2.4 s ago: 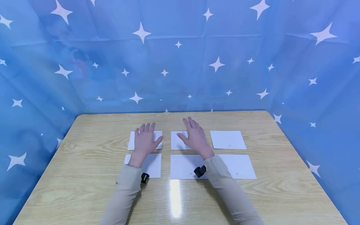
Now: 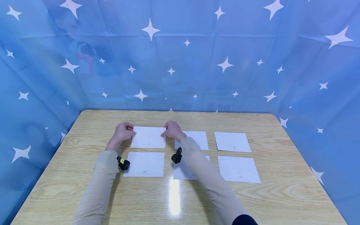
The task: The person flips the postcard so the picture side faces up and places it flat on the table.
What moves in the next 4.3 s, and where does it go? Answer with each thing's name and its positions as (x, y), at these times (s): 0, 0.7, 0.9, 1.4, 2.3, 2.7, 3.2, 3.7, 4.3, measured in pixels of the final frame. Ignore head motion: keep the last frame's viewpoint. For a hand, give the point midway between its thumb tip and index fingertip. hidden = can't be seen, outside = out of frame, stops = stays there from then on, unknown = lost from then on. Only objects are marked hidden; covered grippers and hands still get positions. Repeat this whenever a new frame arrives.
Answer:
red postcard with large characters: (148, 137) (148, 135) (148, 134) (148, 130) (150, 130) (150, 133) (150, 136) stops
left hand: (139, 131) (136, 130) (135, 129) (135, 130) (137, 133) (138, 135) (139, 136) (139, 138) (139, 139)
right hand: (168, 134) (168, 131) (168, 130) (168, 128) (169, 132) (168, 135) (167, 140) stops

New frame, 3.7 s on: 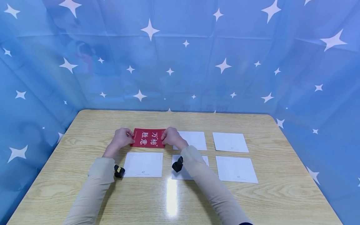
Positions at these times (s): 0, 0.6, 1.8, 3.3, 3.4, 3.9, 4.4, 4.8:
left hand: (138, 138) (138, 139) (169, 130) (181, 135) stops
right hand: (166, 142) (166, 143) (191, 132) (206, 137) (206, 137) (206, 137) (209, 139) (212, 139)

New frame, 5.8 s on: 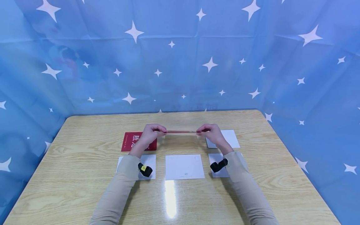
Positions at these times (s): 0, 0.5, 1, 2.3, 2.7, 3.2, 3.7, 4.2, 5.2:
red postcard with small text: (182, 132) (182, 131) (182, 134) (182, 140) stops
left hand: (170, 131) (170, 132) (171, 133) (172, 138) (173, 144) (174, 144) (175, 144) (193, 135) (210, 135)
right hand: (202, 132) (202, 132) (200, 133) (198, 136) (198, 137) (198, 138) (198, 138) (213, 133) (236, 132)

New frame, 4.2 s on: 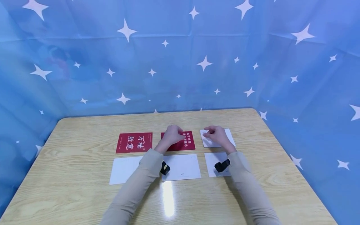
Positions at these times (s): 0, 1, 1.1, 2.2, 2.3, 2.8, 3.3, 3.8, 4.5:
dark blue postcard: (217, 138) (218, 138) (218, 137) (218, 137) (218, 137) (220, 138) (221, 135) (223, 131) (223, 129)
left hand: (189, 134) (206, 135) (206, 135) (207, 130) (207, 130) (209, 133) (211, 131) stops
right hand: (208, 132) (232, 131) (232, 131) (232, 133) (233, 133) (237, 134) (240, 134) (242, 131) (245, 129)

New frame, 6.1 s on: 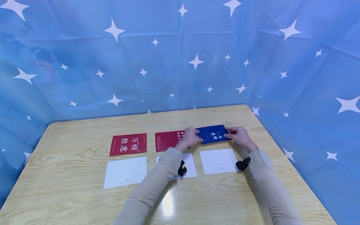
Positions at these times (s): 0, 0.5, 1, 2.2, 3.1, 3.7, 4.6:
left hand: (206, 135) (205, 140) (206, 139) (176, 127) (146, 138) (125, 149) (113, 165)
right hand: (230, 132) (229, 134) (229, 136) (204, 129) (176, 135) (155, 146) (147, 163)

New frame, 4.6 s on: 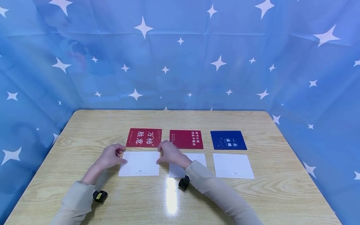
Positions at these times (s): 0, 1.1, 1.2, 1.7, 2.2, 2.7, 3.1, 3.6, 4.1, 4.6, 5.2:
white postcard with red text: (140, 163) (140, 164) (140, 164) (139, 159) (139, 154) (138, 154) (139, 154) (139, 157) (138, 161) stops
left hand: (130, 157) (129, 159) (129, 159) (126, 155) (124, 154) (124, 156) (124, 157) (127, 159) (127, 161) (129, 162) (130, 165)
right hand: (161, 158) (160, 158) (160, 158) (162, 157) (162, 154) (160, 152) (162, 153) (158, 156) (157, 161) (157, 162) (160, 168)

